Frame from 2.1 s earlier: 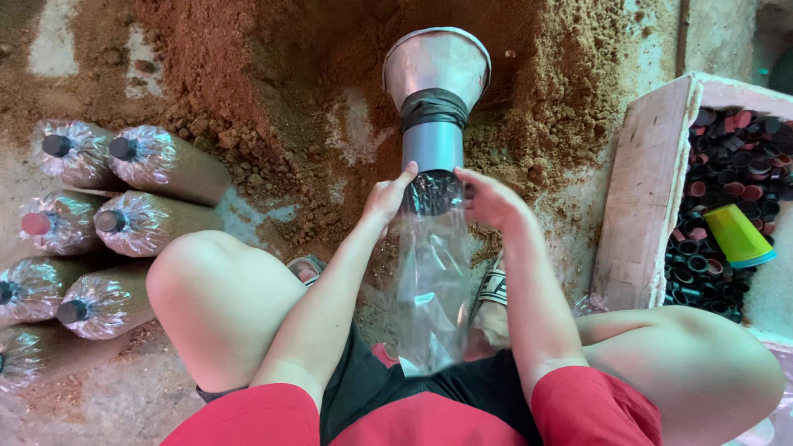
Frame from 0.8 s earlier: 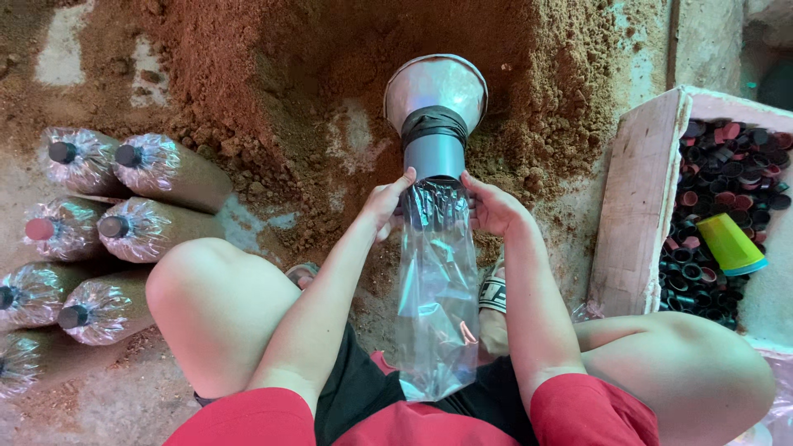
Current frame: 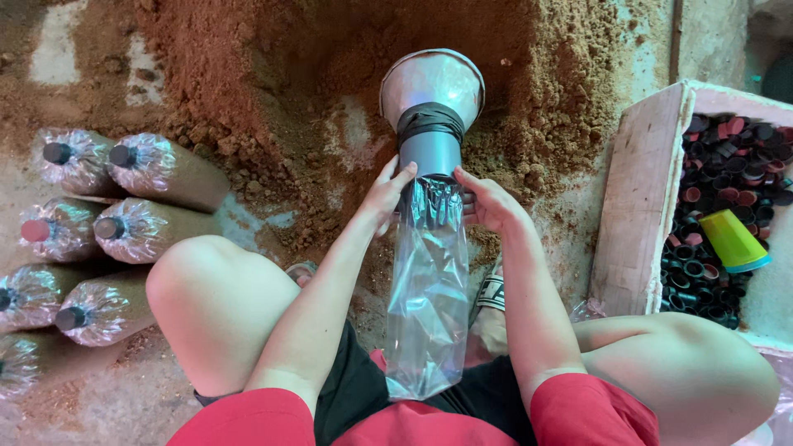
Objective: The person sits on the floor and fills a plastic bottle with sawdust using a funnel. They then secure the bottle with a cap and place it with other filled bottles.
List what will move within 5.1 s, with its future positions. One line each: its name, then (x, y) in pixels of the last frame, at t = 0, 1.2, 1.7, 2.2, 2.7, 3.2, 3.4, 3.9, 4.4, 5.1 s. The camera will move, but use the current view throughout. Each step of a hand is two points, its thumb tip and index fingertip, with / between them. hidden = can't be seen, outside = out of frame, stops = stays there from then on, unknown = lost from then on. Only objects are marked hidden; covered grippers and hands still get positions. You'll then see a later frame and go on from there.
metal funnel with taped grey pipe neck: (431, 118) (424, 119) (427, 117) (430, 124) (428, 132) (394, 126) (384, 116) (415, 167) (315, 233) (303, 191)
clear plastic bag: (429, 297) (419, 300) (424, 296) (427, 304) (425, 303) (432, 307) (427, 301) (437, 319) (384, 339) (363, 319)
left hand: (417, 159)/(399, 154) (421, 165)/(395, 160) (422, 161)/(394, 156) (440, 176)/(407, 166) (427, 175)/(397, 170) (416, 192)/(380, 180) (417, 192)/(370, 174) (437, 250)/(394, 211) (359, 300)/(334, 289) (342, 236)/(290, 226)
right hand: (452, 166)/(452, 193) (446, 168)/(442, 196) (444, 167)/(448, 191) (442, 181)/(443, 206) (433, 178)/(436, 204) (413, 191)/(418, 184) (402, 188)/(411, 175) (416, 254)/(429, 220) (355, 301)/(353, 286) (321, 260)/(345, 207)

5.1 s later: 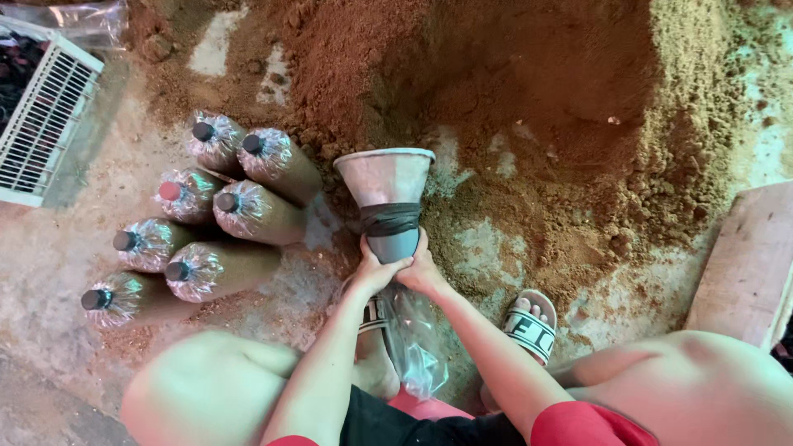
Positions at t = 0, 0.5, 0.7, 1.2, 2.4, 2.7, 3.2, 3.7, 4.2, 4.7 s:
metal funnel with taped grey pipe neck: (388, 204) (410, 153) (421, 131) (421, 113) (469, 99) (517, 101) (487, 95) (538, 93) (496, 142) (490, 170)
clear plastic bag: (415, 341) (413, 288) (418, 264) (428, 252) (461, 245) (467, 257) (476, 247) (479, 259) (466, 298) (445, 301)
left hand: (415, 255)/(367, 234) (429, 207)/(380, 183) (437, 189)/(389, 164) (443, 159)/(393, 145) (483, 167)/(432, 125) (502, 211)/(456, 124) (493, 226)/(456, 147) (497, 234)/(476, 150) (508, 249)/(471, 218) (488, 238)/(444, 217)
right hand: (389, 273)/(422, 229) (406, 219)/(436, 184) (413, 196)/(441, 164) (414, 171)/(445, 141) (451, 176)/(500, 124) (450, 191)/(532, 128) (455, 216)/(534, 145) (475, 219)/(579, 142) (470, 227)/(516, 186) (461, 222)/(504, 202)

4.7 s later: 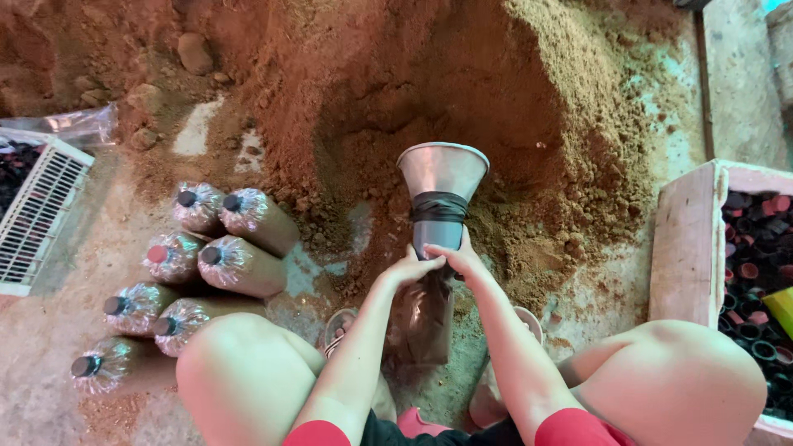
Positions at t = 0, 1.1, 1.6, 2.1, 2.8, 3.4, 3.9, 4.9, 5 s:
metal funnel with taped grey pipe neck: (440, 198) (432, 155) (427, 140) (399, 142) (396, 132) (441, 126) (446, 120) (420, 116) (475, 115)
clear plastic bag: (421, 322) (430, 267) (430, 252) (418, 255) (420, 239) (430, 245) (444, 251) (428, 269) (446, 275)
left hand: (448, 255)/(410, 247) (440, 196)/(408, 200) (436, 172)/(405, 178) (408, 178)/(381, 179) (412, 164)/(381, 166) (436, 195)/(403, 157) (443, 223)/(418, 165) (431, 228)/(414, 181) (454, 225)/(429, 176)
right hand: (421, 244)/(458, 224) (422, 195)/(455, 172) (422, 186)/(449, 173) (397, 186)/(426, 162) (394, 177)/(423, 151) (413, 201)/(457, 147) (428, 225)/(481, 160) (414, 242)/(464, 165) (433, 237)/(483, 166)

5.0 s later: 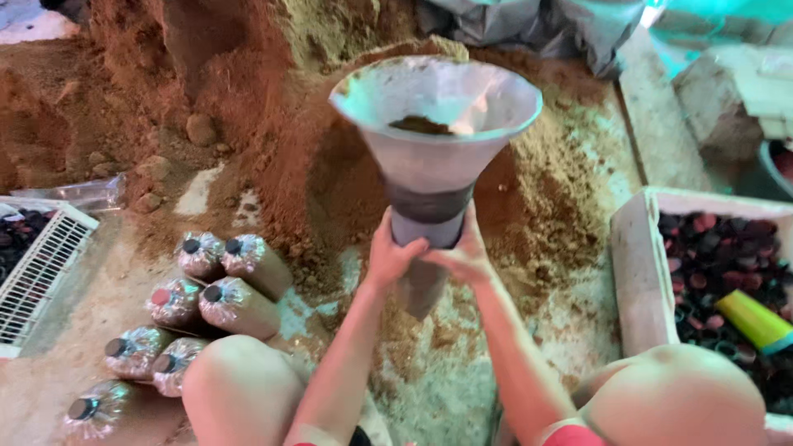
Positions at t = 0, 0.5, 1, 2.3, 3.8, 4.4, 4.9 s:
metal funnel with taped grey pipe neck: (432, 155) (459, 242) (497, 274) (482, 213) (438, 177) (404, 193) (413, 184)
clear plastic bag: (423, 289) (454, 380) (478, 393) (472, 315) (455, 280) (412, 295) hidden
left hand: (426, 245)/(402, 209) (464, 289)/(442, 301) (495, 315)/(468, 332) (491, 241)/(459, 240) (454, 226)/(416, 206) (434, 262)/(393, 221) (437, 276)/(409, 238)
right hand: (407, 253)/(442, 192) (446, 301)/(475, 279) (472, 322)/(506, 316) (474, 253)/(501, 239) (438, 230)/(465, 191) (405, 278)/(441, 221) (402, 270)/(416, 243)

